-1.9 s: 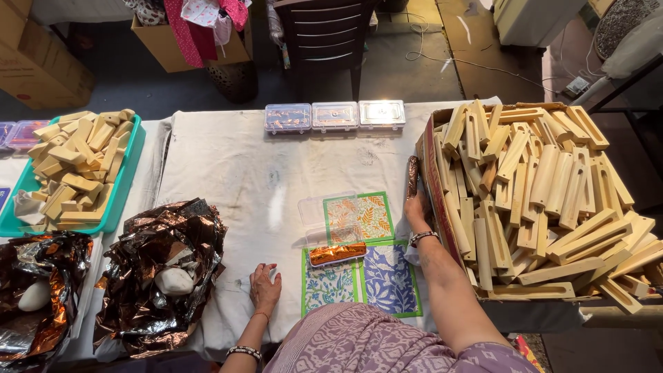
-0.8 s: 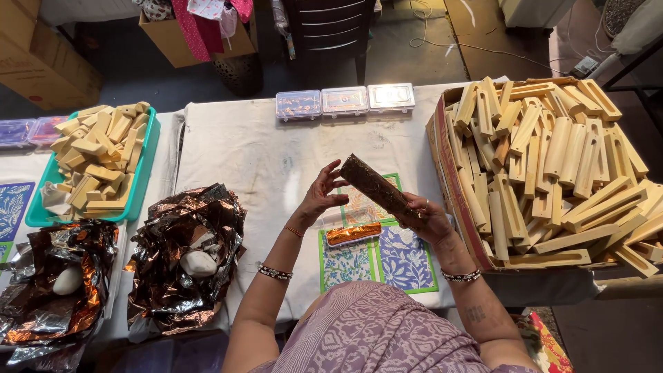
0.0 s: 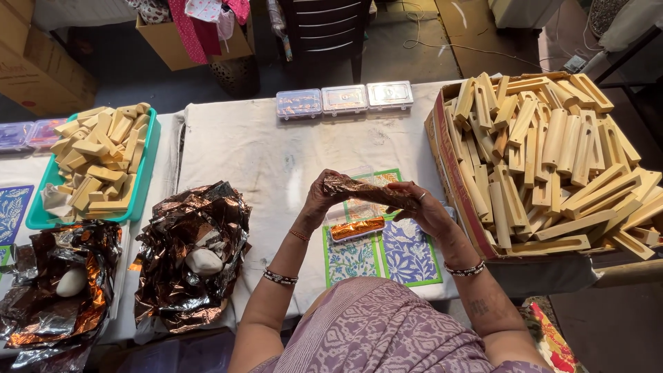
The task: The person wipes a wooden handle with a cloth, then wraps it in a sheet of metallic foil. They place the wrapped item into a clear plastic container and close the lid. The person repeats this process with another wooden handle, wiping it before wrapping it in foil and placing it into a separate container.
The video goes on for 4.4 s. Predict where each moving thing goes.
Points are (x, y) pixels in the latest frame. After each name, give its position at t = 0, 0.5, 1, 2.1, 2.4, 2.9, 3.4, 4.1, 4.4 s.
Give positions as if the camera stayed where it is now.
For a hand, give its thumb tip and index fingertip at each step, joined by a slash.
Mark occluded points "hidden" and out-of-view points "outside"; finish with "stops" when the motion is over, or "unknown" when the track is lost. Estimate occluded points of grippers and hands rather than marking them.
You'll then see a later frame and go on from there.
copper foil-wrapped handle: (368, 192) (366, 188) (368, 190) (349, 217) (347, 217) (345, 218) (353, 218) (353, 209) (356, 172)
clear plastic lidded container: (355, 222) (355, 222) (355, 222) (351, 223) (351, 222) (350, 222) (355, 218) (353, 213) (356, 177)
left hand: (349, 194)/(343, 180) (341, 187)/(338, 178) (341, 195)/(339, 185) (332, 235)/(324, 216) (330, 235)/(326, 216) (323, 205)/(309, 195) (327, 202)/(329, 204) (339, 224)/(328, 212) (338, 183)/(325, 173)
right hand: (408, 187)/(389, 186) (395, 197)/(390, 182) (400, 186)/(393, 182) (372, 214)/(365, 204) (371, 216)/(363, 207) (370, 220)/(363, 205) (380, 185)/(370, 187) (375, 216)/(376, 209) (388, 182)/(387, 172)

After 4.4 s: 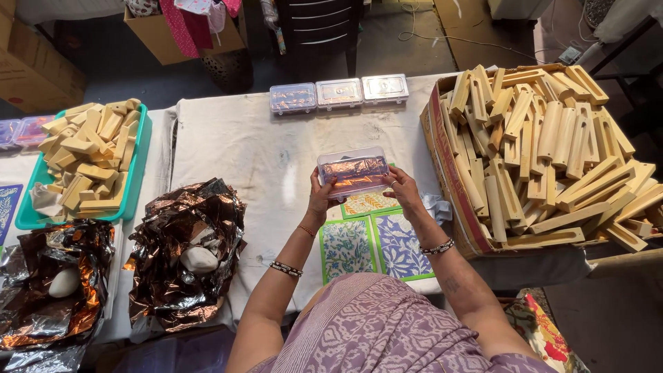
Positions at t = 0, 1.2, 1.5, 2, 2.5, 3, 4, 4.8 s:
copper foil-wrapped handle: (354, 167) (351, 188) (357, 188) (386, 179) (375, 178) (362, 178) (347, 174) (347, 134)
clear plastic lidded container: (354, 172) (352, 192) (358, 192) (395, 180) (393, 185) (366, 180) (348, 178) (346, 138)
pale blue wiping cloth: (437, 209) (441, 202) (437, 199) (419, 167) (398, 161) (389, 169) (376, 156) (379, 155)
left hand: (336, 178)/(323, 168) (335, 197)/(332, 196) (340, 195)/(338, 197) (384, 194)/(372, 178) (381, 192)/(371, 180) (353, 187)/(346, 175) (329, 182)/(327, 172) (317, 137)/(309, 122)
right hand: (387, 176)/(385, 167) (420, 216)/(422, 196) (431, 203)/(431, 190) (389, 176)/(384, 158) (376, 165)/(375, 145) (371, 168)/(374, 144) (374, 150)/(380, 132) (389, 138)/(382, 131)

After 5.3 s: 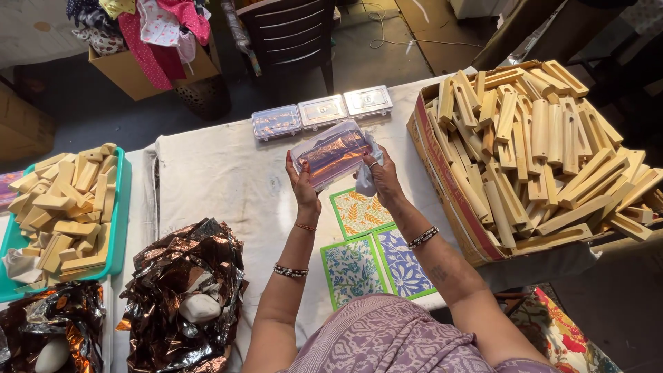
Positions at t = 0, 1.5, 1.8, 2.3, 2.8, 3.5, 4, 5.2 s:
copper foil-wrapped handle: (334, 150) (338, 177) (362, 168) (362, 174) (344, 185) (358, 189) (364, 198) (353, 184)
clear plastic lidded container: (333, 154) (338, 183) (352, 183) (354, 186) (346, 190) (354, 191) (362, 205) (347, 190)
pale blue wiping cloth: (368, 172) (375, 185) (341, 183) (349, 189) (373, 163) (375, 169) (382, 176) (359, 184)
left hand: (307, 163)/(294, 151) (312, 180)/(310, 174) (316, 182)/(316, 177) (323, 184)/(322, 179) (313, 182)/(316, 178) (345, 188)/(347, 186) (328, 193)/(323, 179) (324, 191)/(315, 179)
right hand: (365, 154)/(366, 145) (372, 169)/(367, 167) (332, 194)/(331, 175) (332, 202)/(328, 179) (374, 161)/(367, 157) (375, 172)/(368, 164) (381, 187)/(376, 177) (345, 201)/(342, 179)

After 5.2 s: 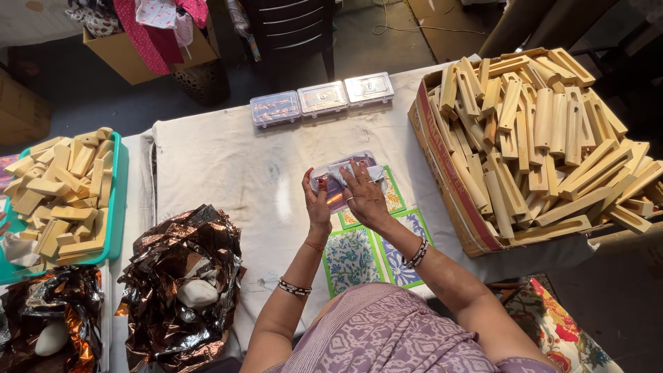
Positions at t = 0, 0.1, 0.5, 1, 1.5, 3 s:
copper foil-wrapped handle: (352, 175) (351, 173) (346, 177) (353, 175) (329, 161) (339, 181)
clear plastic lidded container: (346, 180) (348, 182) (348, 182) (354, 181) (331, 166) (340, 187)
pale blue wiping cloth: (357, 175) (347, 192) (375, 162) (378, 145) (372, 171) (369, 212)
left hand: (323, 181)/(314, 169) (321, 180)/(314, 168) (320, 181)/(314, 167) (319, 175)/(317, 161) (303, 173)/(296, 167) (315, 183)/(305, 171)
right hand: (344, 192)/(341, 169) (334, 209)/(328, 186) (377, 147)/(367, 150) (389, 144)/(379, 145) (370, 173)/(377, 160) (369, 183)/(361, 180)

